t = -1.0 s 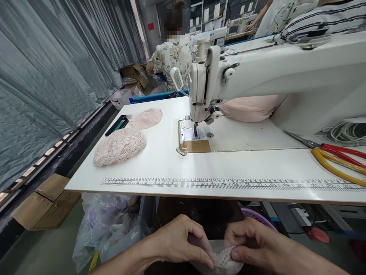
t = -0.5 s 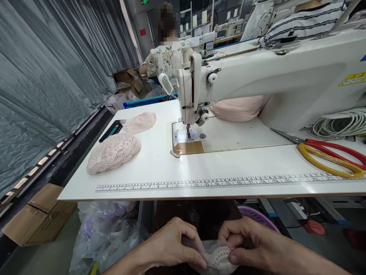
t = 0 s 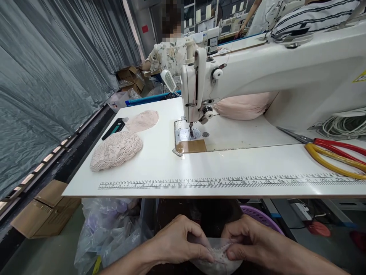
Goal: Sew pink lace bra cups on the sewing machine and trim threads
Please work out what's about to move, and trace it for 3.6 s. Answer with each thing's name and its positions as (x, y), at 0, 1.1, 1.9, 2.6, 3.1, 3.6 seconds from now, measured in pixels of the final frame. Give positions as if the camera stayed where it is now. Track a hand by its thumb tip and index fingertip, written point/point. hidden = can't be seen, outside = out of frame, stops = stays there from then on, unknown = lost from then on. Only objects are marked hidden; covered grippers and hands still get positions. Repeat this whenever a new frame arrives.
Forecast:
pink lace bra cup with sheer mesh lining: (217, 257) (216, 266) (213, 263) (210, 265) (213, 268) (211, 265)
left hand: (219, 265)/(214, 256) (208, 273)/(210, 264) outside/(215, 268) (204, 274)/(209, 263) (203, 274)/(209, 264) (201, 272)/(208, 265)
right hand: (225, 259)/(227, 265) (220, 257)/(237, 268) (213, 259)/(231, 264) (216, 268)/(220, 271) (219, 264)/outside outside/(225, 266)

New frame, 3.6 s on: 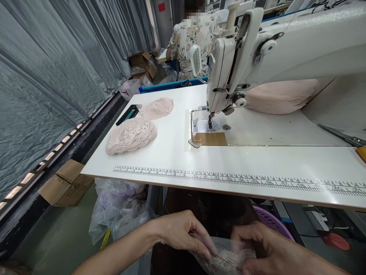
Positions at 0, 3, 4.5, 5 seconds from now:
pink lace bra cup with sheer mesh lining: (227, 258) (227, 181) (242, 237) (244, 245)
pink lace bra cup piece: hidden (142, 166) (146, 142) (146, 142)
left hand: (219, 264)/(222, 257) (145, 105)/(142, 127) (254, 231)/(246, 234) (265, 244)/(254, 239)
right hand: (242, 274)/(240, 261) (273, 153)/(264, 171) unknown

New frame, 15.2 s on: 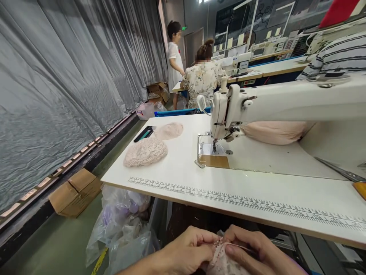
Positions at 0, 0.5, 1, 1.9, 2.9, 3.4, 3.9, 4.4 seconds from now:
pink lace bra cup with sheer mesh lining: (222, 261) (216, 257) (222, 256) (218, 264) (213, 261) (212, 257) (214, 259) (214, 259)
left hand: (225, 256)/(234, 263) (207, 255)/(233, 258) (224, 254)/(220, 264) (211, 257)/(206, 270) (212, 263)/(210, 264) outside/(206, 256) (205, 267)/(204, 251) (204, 261)/(205, 259)

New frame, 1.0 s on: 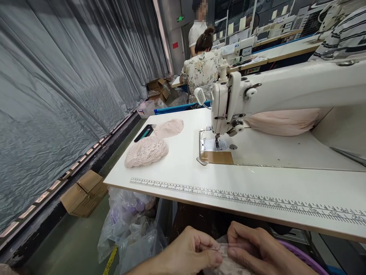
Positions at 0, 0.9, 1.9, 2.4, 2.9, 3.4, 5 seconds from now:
pink lace bra cup with sheer mesh lining: (228, 260) (223, 268) (219, 264) (217, 260) (220, 261) (220, 262) hidden
left hand: (229, 259)/(226, 267) (215, 263)/(211, 274) (217, 267)/(216, 266) outside/(211, 258) (210, 271)/(209, 252) (208, 267)/(209, 262) unknown
right hand: (227, 248)/(240, 260) outside/(220, 262) (223, 265)/outside (227, 259)/(237, 268) (229, 256)/(245, 266) (232, 268)/outside unknown

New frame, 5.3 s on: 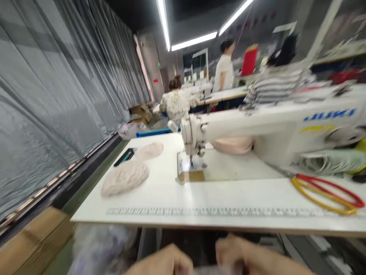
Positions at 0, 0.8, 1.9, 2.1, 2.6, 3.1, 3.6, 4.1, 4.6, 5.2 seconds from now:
pink lace bra cup with sheer mesh lining: (207, 271) outside outside outside outside outside outside outside outside outside
right hand: outside outside outside (174, 272)/outside (178, 262)/(179, 269) (187, 270)/(182, 269) outside outside outside outside

